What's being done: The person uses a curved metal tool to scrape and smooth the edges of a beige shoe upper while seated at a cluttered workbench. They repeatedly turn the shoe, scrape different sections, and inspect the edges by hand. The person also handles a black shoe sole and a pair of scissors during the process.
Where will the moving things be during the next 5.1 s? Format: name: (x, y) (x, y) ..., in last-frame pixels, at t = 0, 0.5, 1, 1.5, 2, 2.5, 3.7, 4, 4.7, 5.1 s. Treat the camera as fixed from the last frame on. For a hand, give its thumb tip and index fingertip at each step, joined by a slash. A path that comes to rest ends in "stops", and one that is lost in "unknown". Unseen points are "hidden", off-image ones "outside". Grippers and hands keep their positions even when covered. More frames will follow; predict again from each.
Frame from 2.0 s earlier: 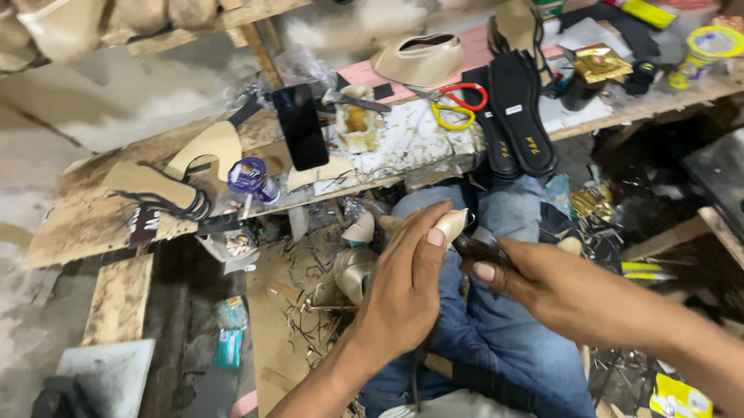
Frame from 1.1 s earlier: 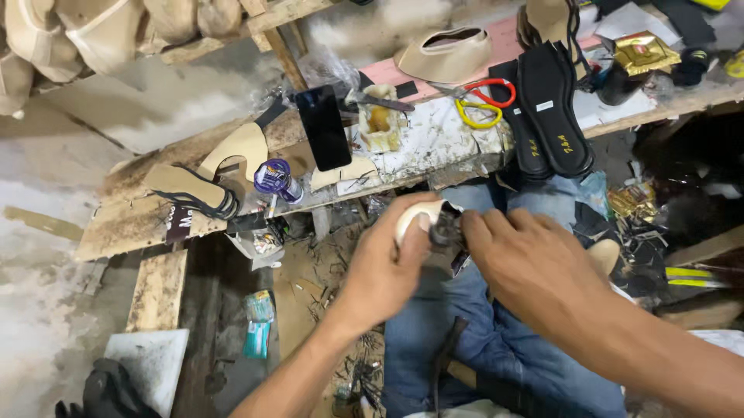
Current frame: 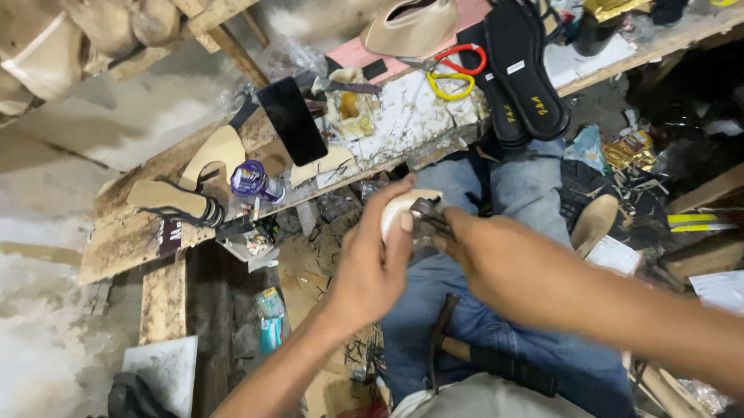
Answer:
beige shoe on a last: (409, 215) (400, 232) (386, 234) (401, 246) (416, 237) (415, 224) (424, 214) (416, 216) (438, 216) (434, 210)
metal lasting pincers: (431, 218) (428, 243) (404, 247) (408, 279) (422, 281) (421, 283) (428, 271) (415, 276) (440, 282) (433, 271)
left hand: (405, 217)/(408, 181) (399, 241)/(401, 207) (382, 234)/(394, 210) (388, 264)/(395, 238) (395, 279)/(388, 246) (397, 284)/(388, 256) (406, 275)/(395, 249) (389, 261)/(389, 239) (421, 279)/(412, 249) (417, 261)/(409, 236)
right hand: (449, 249)/(453, 234) (442, 280)/(440, 271) (439, 267)/(422, 239) (437, 293)/(419, 261) (436, 298)/(440, 285) (437, 302)/(443, 295) (427, 284)/(437, 295) (412, 284)/(419, 309) (433, 291)/(442, 310) (427, 282)/(434, 300)

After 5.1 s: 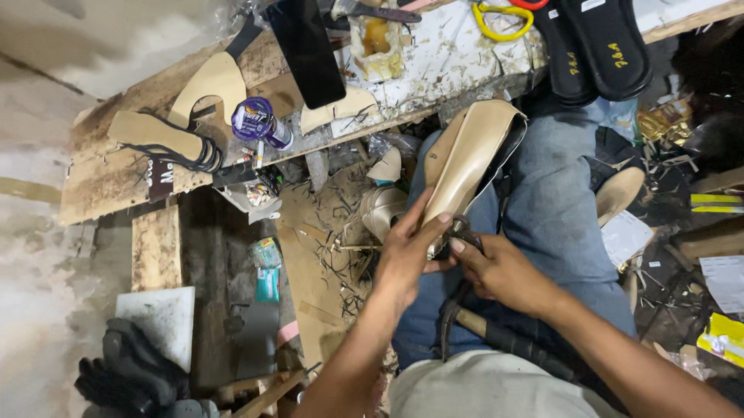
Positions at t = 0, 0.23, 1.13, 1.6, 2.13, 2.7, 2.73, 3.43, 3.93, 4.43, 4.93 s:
beige shoe on a last: (470, 165) (473, 161) (529, 206) (515, 207) (511, 206) (515, 207) (515, 206) (465, 235) (480, 212) (452, 167) (414, 157)
metal lasting pincers: (463, 233) (476, 243) hidden hidden hidden hidden hidden (508, 292) stops
cobbler's hammer with curved head: (473, 323) (473, 323) (473, 323) (473, 323) (473, 323) (473, 323) (473, 323) (473, 323) (473, 323) (473, 323) (467, 299)
left hand: (446, 221)/(434, 191) (448, 220)/(430, 188) (452, 258)/(451, 242) (441, 261)/(442, 242) (440, 257)/(441, 236) (445, 256)/(443, 236) (445, 255)/(443, 236) (447, 258)/(447, 235) (435, 228)/(432, 204) (390, 78)/(440, 69) (343, 82)/(408, 86)
right hand: (453, 244)/(456, 263) (484, 262)/(498, 254) (283, 62)/(339, 17) (273, 63)/(332, 18) (285, 79)/(319, 26) (287, 78)/(325, 17) (287, 77)/(325, 17) (297, 42)/outside (511, 231)/(485, 185) (482, 217)/(483, 179) (484, 319)/(479, 298)

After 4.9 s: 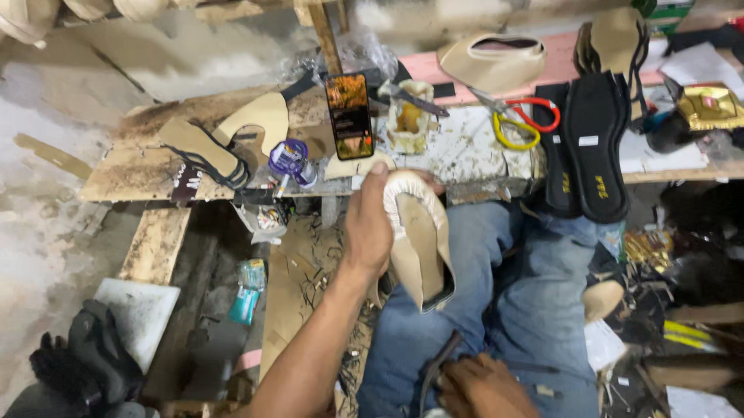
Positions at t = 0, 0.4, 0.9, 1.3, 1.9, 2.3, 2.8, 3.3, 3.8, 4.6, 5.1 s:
beige shoe on a last: (418, 238) (429, 258) (416, 263) (422, 259) (406, 254) (395, 255) (401, 262) (405, 271) (417, 275) (415, 259) (419, 265)
cobbler's hammer with curved head: (439, 377) (587, 296) (484, 266) (494, 279) (638, 240) (563, 281) (464, 257) (595, 294) (479, 292) (499, 282) (485, 291)
left hand: (376, 165)/(427, 180) (394, 218)/(435, 211) (361, 220)/(405, 211) (385, 222)/(423, 207) (371, 208)/(392, 199) (343, 211)/(371, 203) (351, 224)/(388, 213) (354, 244)/(394, 222) (375, 251)/(410, 227) (371, 224)/(405, 207) (376, 230)/(407, 217)
right hand: (451, 402)/(451, 379) (515, 326)/(499, 303) (507, 282)/(471, 302) (504, 304)/(469, 328) (612, 288)/(556, 293) (538, 294)/(482, 301) (477, 280)/(453, 315) (493, 309)/(478, 336) (509, 318)/(467, 323) (515, 300)/(486, 325) (506, 306)/(466, 328)

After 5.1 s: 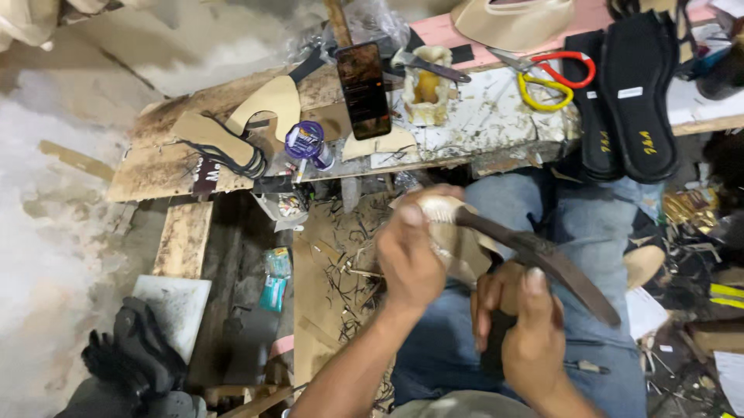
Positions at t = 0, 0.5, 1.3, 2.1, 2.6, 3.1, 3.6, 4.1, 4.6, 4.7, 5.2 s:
beige shoe on a last: (456, 239) (465, 248) (439, 218) (473, 241) (470, 249) (536, 272) (538, 265) (541, 258) (543, 251) (496, 256) (470, 305)
cobbler's hammer with curved head: (529, 261) (673, 331) (481, 354) stops
left hand: (409, 205)/(438, 190) (423, 209)/(458, 193) (416, 152)/(425, 157) (375, 158)/(440, 146) (425, 200)/(460, 190) (511, 218)/(494, 174) (407, 216)/(417, 214) (408, 231)/(412, 219) (559, 207)/(517, 146) (493, 200)/(470, 156) (467, 279)/(444, 235)
right hand: (553, 276)/(508, 301) (646, 332)/(554, 306) (503, 316)/(501, 300) (523, 307)/(530, 278) (540, 251)/(539, 220) (593, 289)/(520, 290) outside outside (592, 261)/(525, 272) (543, 259)/(504, 252) (478, 267)/(472, 227)

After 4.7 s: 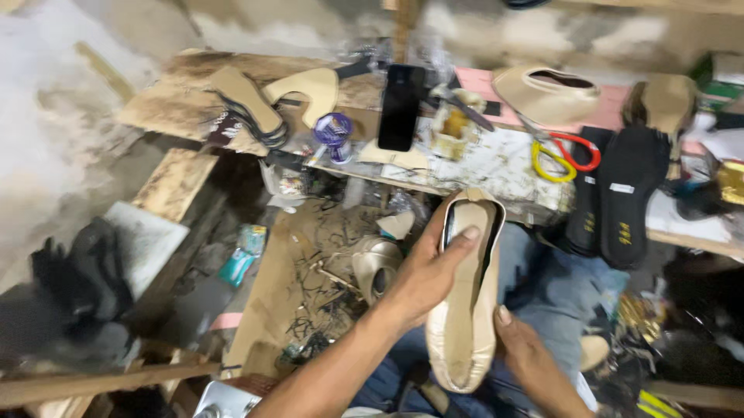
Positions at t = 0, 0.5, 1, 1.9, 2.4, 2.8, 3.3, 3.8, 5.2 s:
beige shoe on a last: (465, 293) (429, 328) (432, 354) (396, 261) (384, 266) (432, 311) (437, 258) (490, 272) (476, 279)
left hand: (481, 238)/(472, 196) (435, 302)/(425, 258) (424, 375)/(417, 301) (362, 239)/(376, 243) (346, 229)/(360, 231) (435, 252)/(431, 227) (428, 212)/(405, 186) (459, 290)/(462, 261) (459, 284)/(441, 232)
right hand: (504, 310)/(471, 295) (446, 298)/(452, 260) (444, 378)/(448, 300) (400, 288)/(425, 249) (393, 285)/(409, 248) (460, 290)/(444, 284) (461, 256)/(453, 259) (498, 262)/(499, 241) (487, 302)/(509, 259)

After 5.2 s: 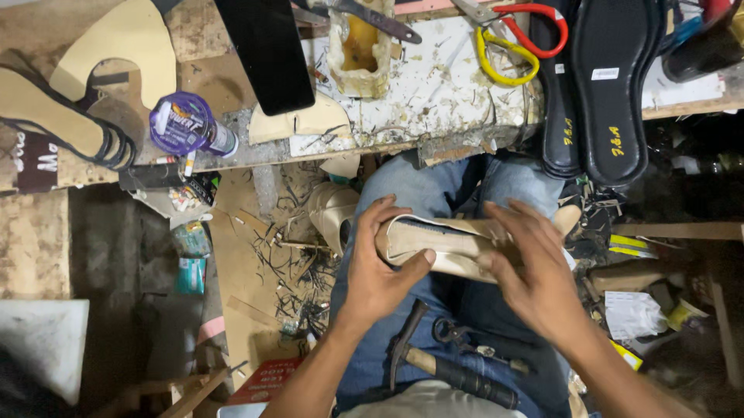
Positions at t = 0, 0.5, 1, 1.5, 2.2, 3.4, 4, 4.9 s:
beige shoe on a last: (448, 246) (447, 247) (475, 250) (509, 289) (549, 321) (495, 255) (420, 235) (400, 226)
metal lasting pincers: (471, 343) (471, 343) (465, 343) (520, 346) (583, 328) (486, 144) (562, 282) (463, 302)
left hand: (429, 255)/(388, 200) (427, 256)/(390, 200) (437, 254)/(407, 209) (484, 294)/(469, 250) (530, 341)/(551, 293) (463, 246)/(436, 198) (375, 262)/(346, 236) (389, 269)/(356, 217)
right hand: (467, 270)/(479, 208) (466, 274)/(479, 226) (483, 356)/(486, 323) (509, 360)/(526, 337) (610, 369)/(597, 340) (481, 129)/(461, 136) (535, 285)/(521, 268) (455, 313)/(445, 306)

